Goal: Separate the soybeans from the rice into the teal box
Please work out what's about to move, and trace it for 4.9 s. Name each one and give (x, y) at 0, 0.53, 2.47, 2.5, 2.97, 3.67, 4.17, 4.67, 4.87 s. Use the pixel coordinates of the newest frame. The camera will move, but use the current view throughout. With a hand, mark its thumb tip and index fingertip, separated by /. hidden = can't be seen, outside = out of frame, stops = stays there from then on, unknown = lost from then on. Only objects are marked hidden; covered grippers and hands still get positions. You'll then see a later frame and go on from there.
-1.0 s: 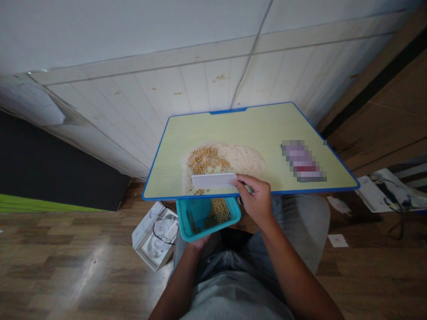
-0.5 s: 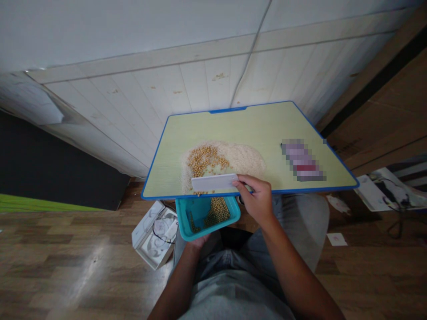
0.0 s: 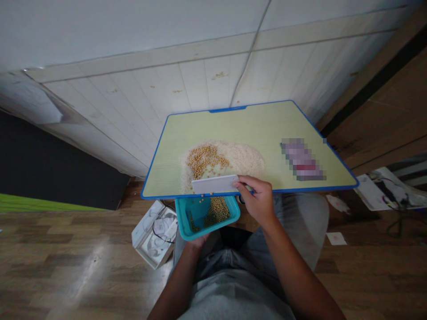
white plastic scraper card: (215, 185) (215, 180) (225, 178) (223, 179) (218, 185) (244, 164) (237, 159) (236, 160) (232, 163)
right hand: (234, 182)/(229, 182) (234, 181)/(228, 181) (240, 187)/(237, 187) (238, 189)/(235, 189) (234, 193)/(229, 194) (258, 173)/(255, 174) (250, 166)/(246, 166) (250, 167)/(245, 167) (247, 168)/(243, 168)

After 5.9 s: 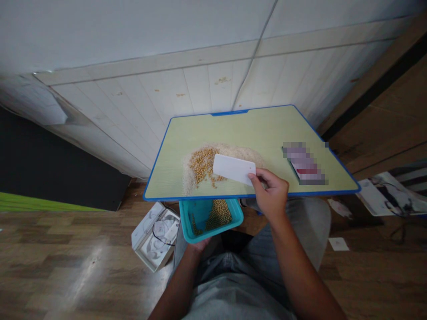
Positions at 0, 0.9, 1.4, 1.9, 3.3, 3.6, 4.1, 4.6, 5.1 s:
white plastic scraper card: (234, 169) (231, 176) (225, 182) (231, 179) (233, 181) (231, 182) (235, 184) (239, 184) (235, 188)
right hand: (249, 174)/(245, 174) (246, 178)/(243, 179) (242, 183)/(239, 185) (248, 182)/(246, 183) (248, 186)/(245, 187) (247, 187)/(244, 188) (251, 189)/(248, 189) (257, 190)/(253, 191) (253, 193)/(249, 195)

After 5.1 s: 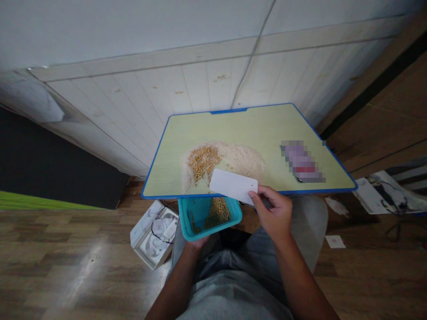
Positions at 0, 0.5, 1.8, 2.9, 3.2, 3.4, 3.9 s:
white plastic scraper card: (234, 186) (233, 188) (260, 170) (252, 173) (246, 175) (252, 173) (242, 179)
right hand: (251, 191)/(247, 193) (251, 192)/(247, 194) (272, 181)/(270, 180) (265, 183)/(263, 182) (262, 184)/(259, 184) (264, 184)/(262, 184) (257, 188)/(254, 186)

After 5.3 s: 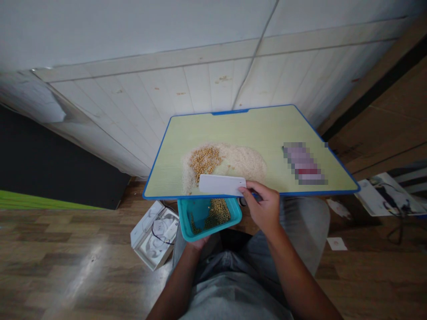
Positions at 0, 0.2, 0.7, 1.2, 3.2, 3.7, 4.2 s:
white plastic scraper card: (222, 185) (218, 184) (205, 188) (237, 171) (222, 183) stops
left hand: (194, 204)/(206, 199) (192, 207)/(203, 201) (187, 208)/(201, 200) (186, 208)/(201, 202) unknown
right hand: (241, 187)/(236, 189) (235, 187)/(231, 190) (225, 188)/(220, 192) (250, 180)/(247, 180) (239, 187)/(236, 188) stops

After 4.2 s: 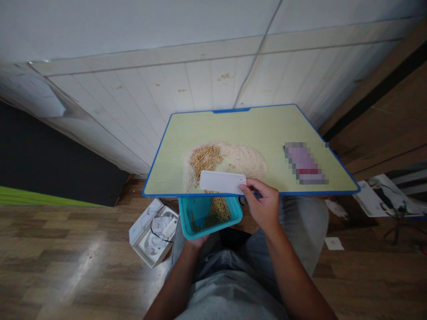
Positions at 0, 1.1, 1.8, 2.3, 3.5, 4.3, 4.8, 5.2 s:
white plastic scraper card: (223, 182) (228, 182) (247, 172) (235, 177) (259, 166) (253, 170) (251, 170) (250, 172)
right hand: (240, 184)/(236, 186) (244, 187)/(241, 188) (261, 182)/(259, 182) (250, 184)/(247, 184) (271, 176)/(269, 172) (266, 179)/(263, 178) stops

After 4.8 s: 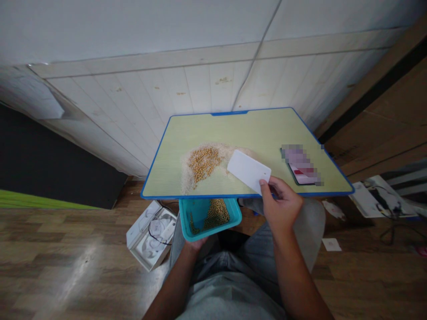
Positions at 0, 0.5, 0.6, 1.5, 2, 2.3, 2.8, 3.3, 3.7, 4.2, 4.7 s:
white plastic scraper card: (249, 172) (247, 173) (245, 177) (245, 167) (243, 170) (240, 172) (238, 173) (237, 175) (234, 177) (228, 183) (225, 182)
right hand: (262, 181)/(259, 180) (260, 182)/(258, 181) (260, 184)/(257, 183) (258, 176)/(256, 175) (257, 180)/(255, 179) (255, 180)/(252, 180) (254, 181)/(250, 180) (253, 181)/(249, 180) (250, 183)/(247, 183) (245, 187)/(241, 188) (241, 187)/(237, 188)

